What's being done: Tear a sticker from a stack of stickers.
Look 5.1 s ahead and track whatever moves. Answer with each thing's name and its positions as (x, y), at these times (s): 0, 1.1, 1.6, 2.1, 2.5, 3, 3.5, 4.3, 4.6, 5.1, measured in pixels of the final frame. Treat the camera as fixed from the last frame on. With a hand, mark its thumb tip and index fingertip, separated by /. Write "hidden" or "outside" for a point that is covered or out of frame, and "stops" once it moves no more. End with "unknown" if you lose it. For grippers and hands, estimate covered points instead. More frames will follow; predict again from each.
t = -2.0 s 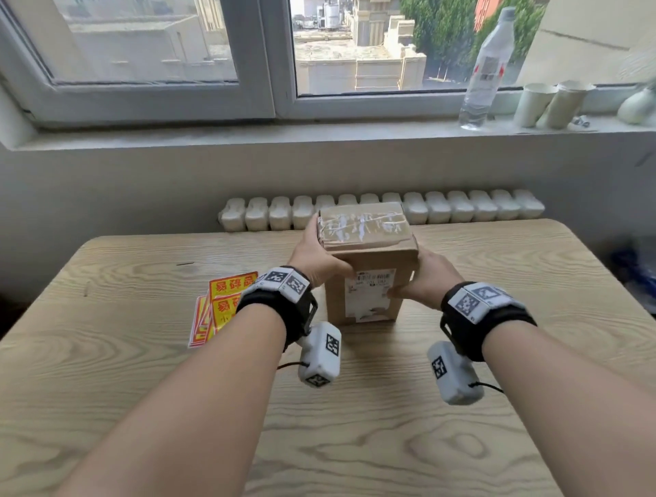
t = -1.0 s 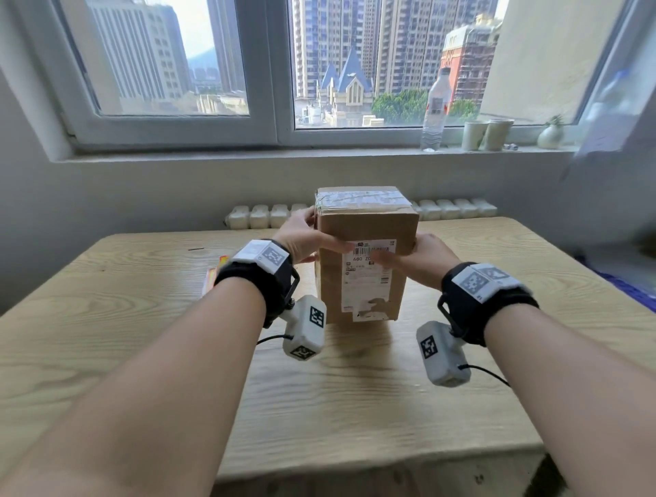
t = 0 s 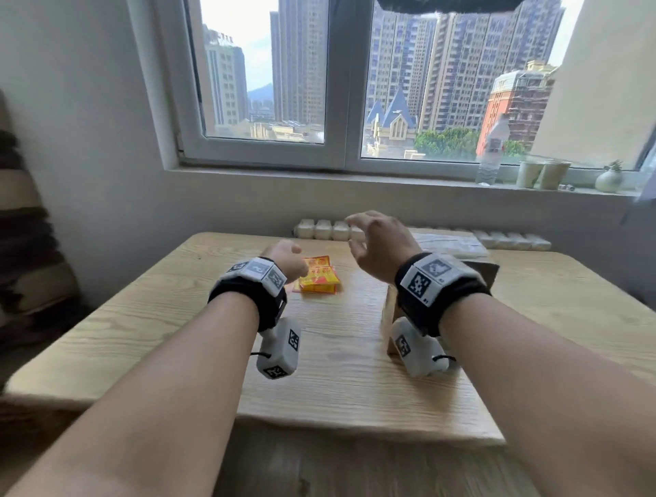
yellow and red fragile sticker: (320, 273) (306, 270) (335, 326) (342, 333) (342, 328) (335, 333) (348, 329) (353, 329) (350, 331) (334, 316)
left hand: (308, 277)/(301, 253) (295, 259)/(293, 270) (306, 304)/(299, 308) (336, 318)/(322, 312) (328, 317)/(325, 309) (331, 287)/(326, 297) (331, 294)/(334, 300) (333, 302)/(334, 303) (338, 306)/(335, 306) (299, 306)/(299, 305)
right hand: (352, 238)/(344, 217) (311, 277)/(296, 277) (341, 327)/(328, 326) (349, 326)/(335, 312) (344, 319)/(332, 288) (338, 298)/(337, 291) (341, 301)/(345, 294) (351, 298)/(346, 295) (349, 301)/(346, 299) (345, 294)/(339, 289)

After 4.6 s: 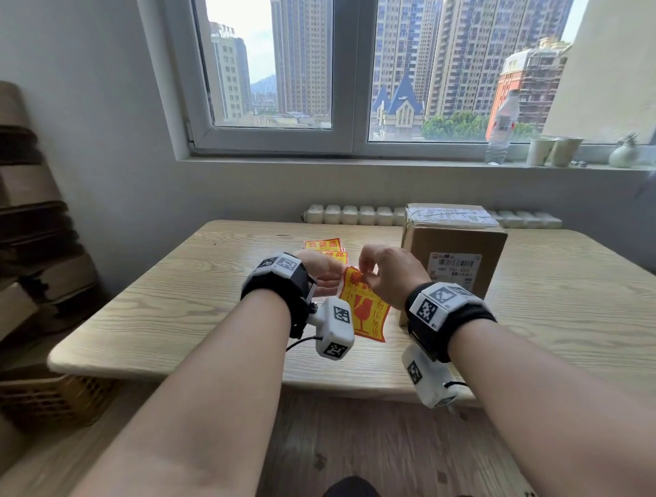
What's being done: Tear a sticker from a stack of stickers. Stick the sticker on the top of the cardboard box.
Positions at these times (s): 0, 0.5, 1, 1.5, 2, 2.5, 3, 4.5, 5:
yellow and red fragile sticker: (364, 304) (346, 291) (341, 289) (363, 265) (390, 235) (452, 190) (457, 200) (456, 210) (446, 219)
left hand: (352, 278)/(350, 278) (314, 281)/(314, 281) (297, 295)/(301, 287) (339, 260)/(337, 260) (363, 234)/(358, 231) (413, 199)/(412, 193) (445, 217)/(436, 202) (439, 202)/(450, 198) (435, 215)/(426, 202)
right hand: (363, 273)/(360, 271) (359, 268)/(352, 263) (356, 261)/(348, 262) (362, 233)/(355, 235) (405, 217)/(389, 183) (493, 191)/(507, 184) (479, 214)/(483, 205) (467, 202)/(457, 195) (455, 216)/(467, 201)

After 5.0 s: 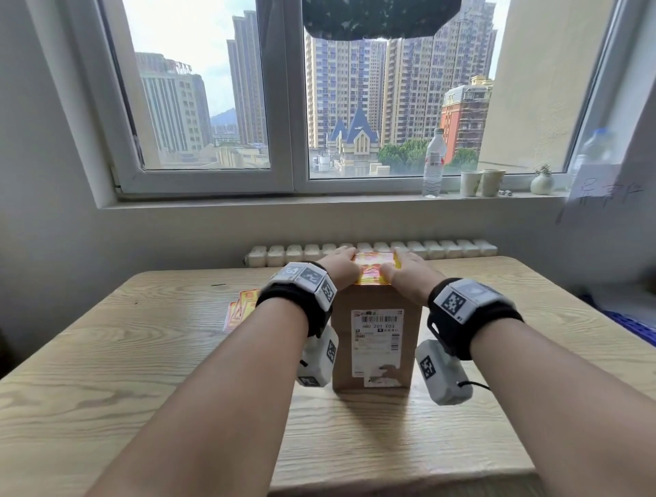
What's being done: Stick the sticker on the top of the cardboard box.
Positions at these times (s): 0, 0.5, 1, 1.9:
brown cardboard box: (375, 326) (375, 326) (375, 326) (359, 255)
yellow and red fragile sticker: (373, 268) (377, 267) (373, 269) (358, 214)
left hand: (359, 267)/(352, 250) (365, 263)/(365, 254) (312, 287)/(308, 282) (336, 259)/(336, 256)
right hand: (379, 266)/(393, 247) (380, 262)/(390, 249) (430, 265)/(420, 269) (381, 258)/(378, 257)

